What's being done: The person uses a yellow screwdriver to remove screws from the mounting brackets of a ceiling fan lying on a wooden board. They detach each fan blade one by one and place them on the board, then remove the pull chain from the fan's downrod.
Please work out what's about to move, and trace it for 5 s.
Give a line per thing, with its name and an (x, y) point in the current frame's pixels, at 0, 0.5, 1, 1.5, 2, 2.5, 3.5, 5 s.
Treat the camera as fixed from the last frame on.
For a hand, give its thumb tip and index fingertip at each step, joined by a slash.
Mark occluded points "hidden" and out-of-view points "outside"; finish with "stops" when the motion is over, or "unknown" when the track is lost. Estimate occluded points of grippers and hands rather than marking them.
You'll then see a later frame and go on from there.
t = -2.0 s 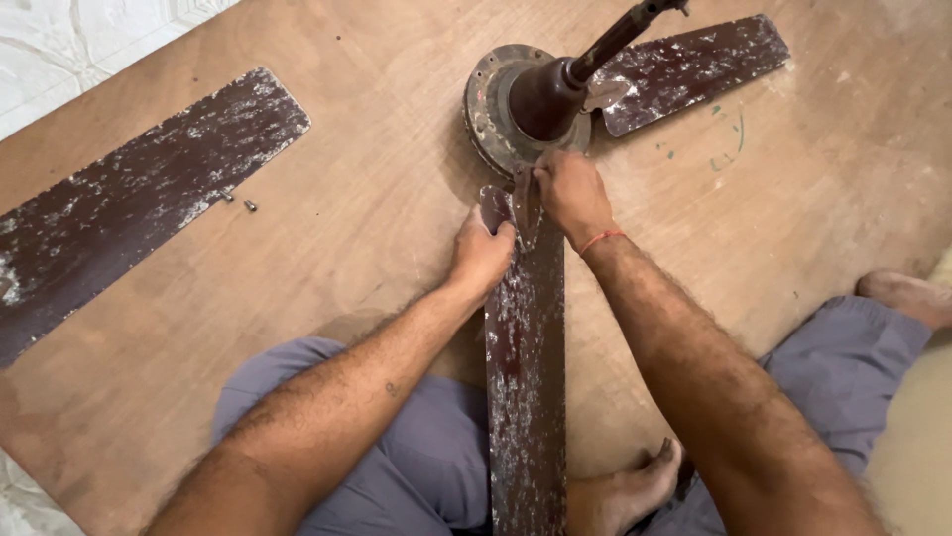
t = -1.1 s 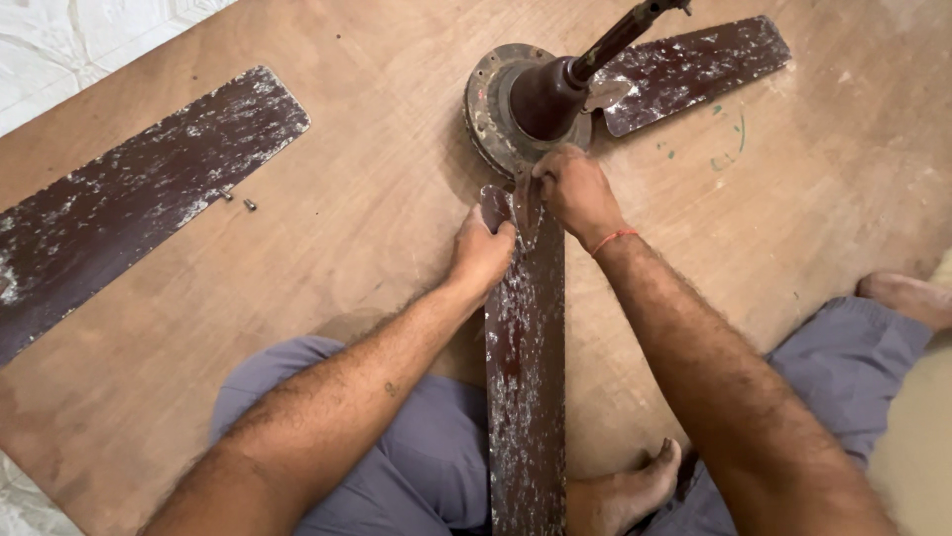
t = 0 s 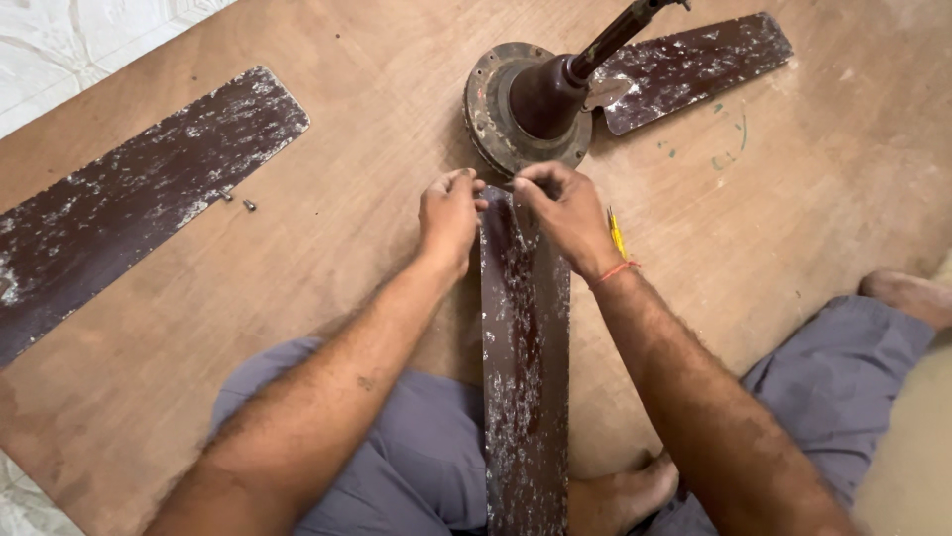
brown fan blade with heavily chipped paint: (527, 365) (527, 365) (527, 365) (525, 362) (527, 364) (527, 362) (527, 361) (466, 231)
small metal screw: (467, 178) (383, 186) (293, 193) stops
left hand: (467, 174)/(475, 172) (345, 164)/(349, 146) (481, 195)/(474, 221) (512, 231)/(515, 226) (511, 232)/(513, 228) (512, 231)/(514, 227) (516, 228)/(517, 223) (379, 108)/(380, 125)
right hand: (522, 185)/(521, 182) (522, 174)/(533, 163) (522, 169)/(532, 167) (521, 170)/(530, 168) (522, 174)/(517, 170) (520, 170)/(526, 165) (516, 170)/(530, 169) (577, 267)/(578, 269)

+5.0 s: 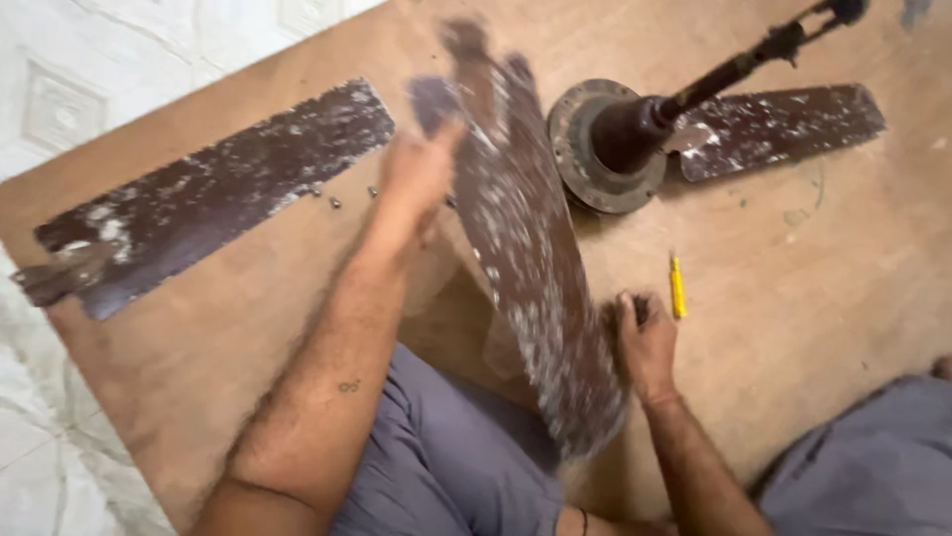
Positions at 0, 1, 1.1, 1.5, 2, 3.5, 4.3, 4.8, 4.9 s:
brown fan blade with heavily chipped paint: (521, 246) (232, 157) (235, 159) (221, 177) (243, 161) stops
brown fan blade with white specks: (773, 130) (773, 130) (773, 130) (773, 130) (773, 130) (793, 114) (675, 365) (640, 376) (640, 376)
left hand: (458, 121)/(455, 137) (127, 246)/(171, 234) (134, 255)/(176, 243) (260, 242)/(233, 216) (302, 242)/(260, 209) (293, 234)/(261, 210) (284, 228)/(249, 195) (381, 173)/(375, 174) (482, 194)/(482, 200)
right hand: (623, 296)/(624, 298) (596, 307)/(601, 309) (597, 306)/(603, 306) (595, 308)/(601, 308) (515, 270)/(516, 259) (735, 143)/(732, 143) (605, 265)/(597, 268) (542, 283)/(523, 288) (561, 301)/(548, 295)

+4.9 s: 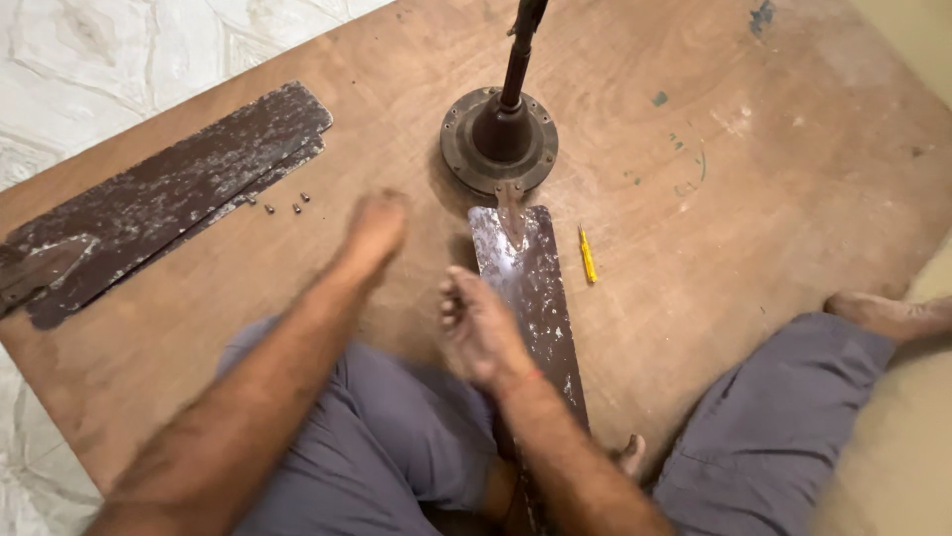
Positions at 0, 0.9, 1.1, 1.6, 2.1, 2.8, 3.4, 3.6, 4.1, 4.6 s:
yellow screwdriver: (586, 256) (568, 191) (555, 186) (538, 187) (535, 187) (536, 185) (532, 179) (535, 185) (519, 182) (521, 183)
left hand: (399, 199)/(403, 206) (509, 254)/(513, 257) (511, 254)/(515, 258) (511, 251)/(519, 255) (508, 245)/(519, 249) (511, 246)/(521, 250) (508, 245)/(522, 251) (508, 242)/(520, 250) stops
right hand: (468, 277)/(458, 275) (574, 197)/(577, 206) (549, 184)/(555, 177) (539, 187)/(539, 170) (542, 177)/(545, 182) (542, 175)/(548, 179) (540, 172)/(530, 166) (538, 176)/(551, 176) (528, 178)/(526, 171) (536, 180)/(525, 174)

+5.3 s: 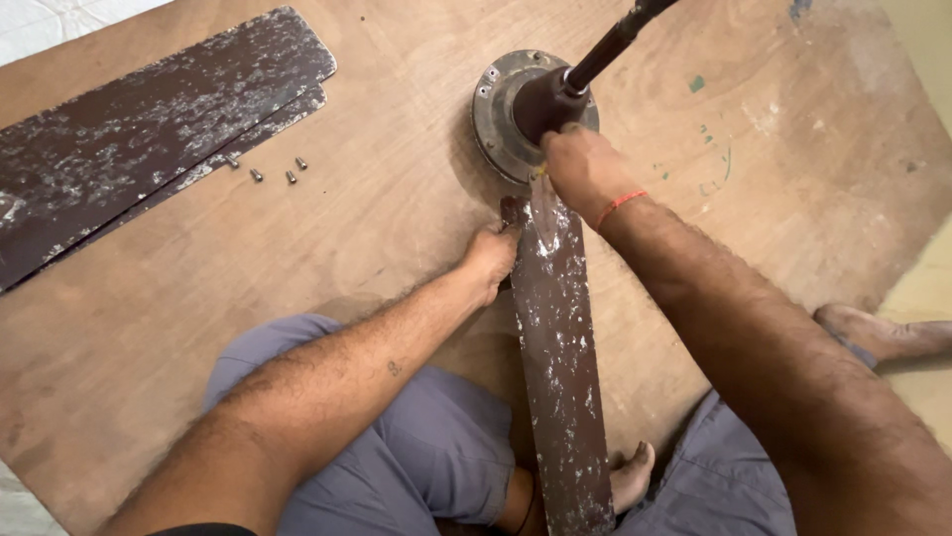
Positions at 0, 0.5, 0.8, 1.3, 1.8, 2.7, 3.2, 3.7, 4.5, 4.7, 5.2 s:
yellow screwdriver: (544, 171) (547, 176) (545, 173) (547, 174) (547, 177) (549, 164) (599, 238) hidden hidden hidden hidden
left hand: (519, 227)/(529, 232) (518, 226)/(530, 234) (518, 226)/(530, 232) (519, 227)/(530, 233) (521, 230)/(529, 236) (521, 230)/(525, 234) (525, 242)/(527, 235) (514, 251)/(522, 241) (522, 241)/(523, 245) stops
right hand: (556, 157)/(555, 157) (558, 163)/(562, 170) (549, 168)/(556, 159) (554, 161)/(558, 161) (549, 166)/(566, 169) (577, 167)/(565, 162) (604, 247)/(610, 245) (564, 181)/(571, 183) (555, 180)/(555, 175) (549, 180)/(555, 181) (547, 181)/(550, 181)

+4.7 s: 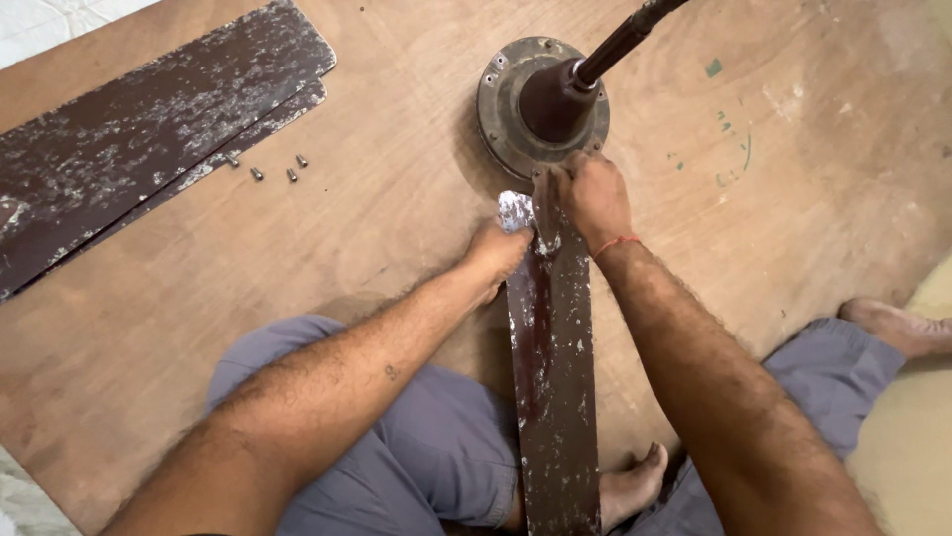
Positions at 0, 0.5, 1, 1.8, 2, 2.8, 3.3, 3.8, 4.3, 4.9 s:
right hand: (557, 168)/(564, 169) (555, 169)/(558, 169) (558, 170)/(558, 172) (556, 170)/(557, 170) (553, 170)/(564, 167) (561, 171)/(557, 172) (558, 174)/(558, 171) (630, 202)/(637, 200) (629, 205)/(636, 199) (534, 173)/(543, 170)

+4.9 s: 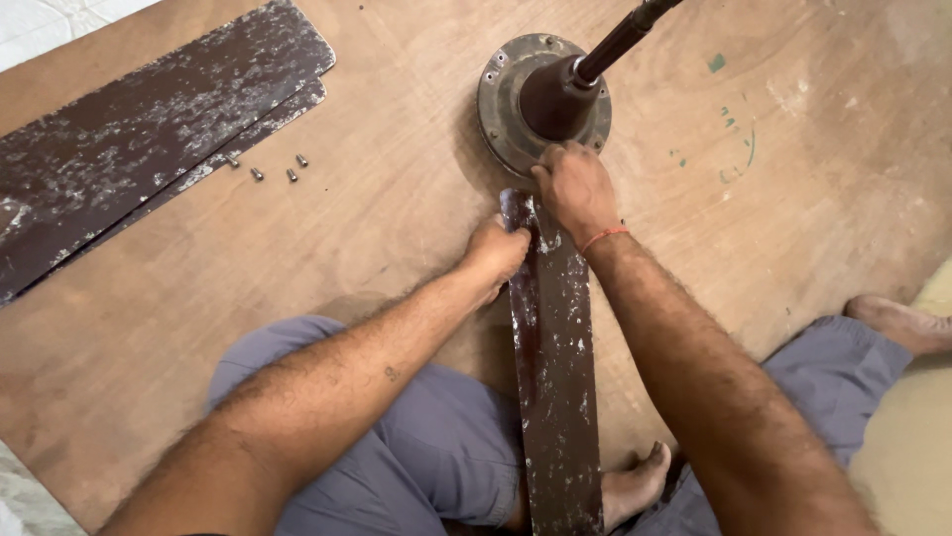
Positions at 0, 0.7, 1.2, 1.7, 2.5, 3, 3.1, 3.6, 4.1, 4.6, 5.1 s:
brown fan blade with white specks: (555, 360) (554, 360) (553, 359) (552, 359) (553, 359) (551, 357) (549, 354) (538, 308) (443, 177) (73, 79) (79, 111)
yellow screwdriver: (615, 234) (615, 234) (615, 234) (615, 234) (615, 234) (615, 234) (615, 234) (615, 234) (625, 247) (635, 260) (656, 270)
small metal screw: hidden hidden hidden (533, 166) (596, 180) (632, 187) (641, 213) (628, 229) stops
left hand: (526, 234)/(528, 227) (526, 232)/(528, 227) (527, 233)/(529, 228) (525, 233)/(530, 228) (524, 234)/(527, 231) (514, 227)/(519, 225) (510, 214)/(508, 211) (463, 156)/(477, 157) (200, 114)/(221, 103) outside outside
right hand: (536, 170)/(545, 167) (537, 168)/(543, 164) (537, 166)/(539, 165) (535, 168)/(534, 161) (545, 170)/(536, 171) (630, 190)/(633, 183) (640, 216)/(641, 207) (632, 235)/(639, 232) (604, 255)/(612, 258) stops

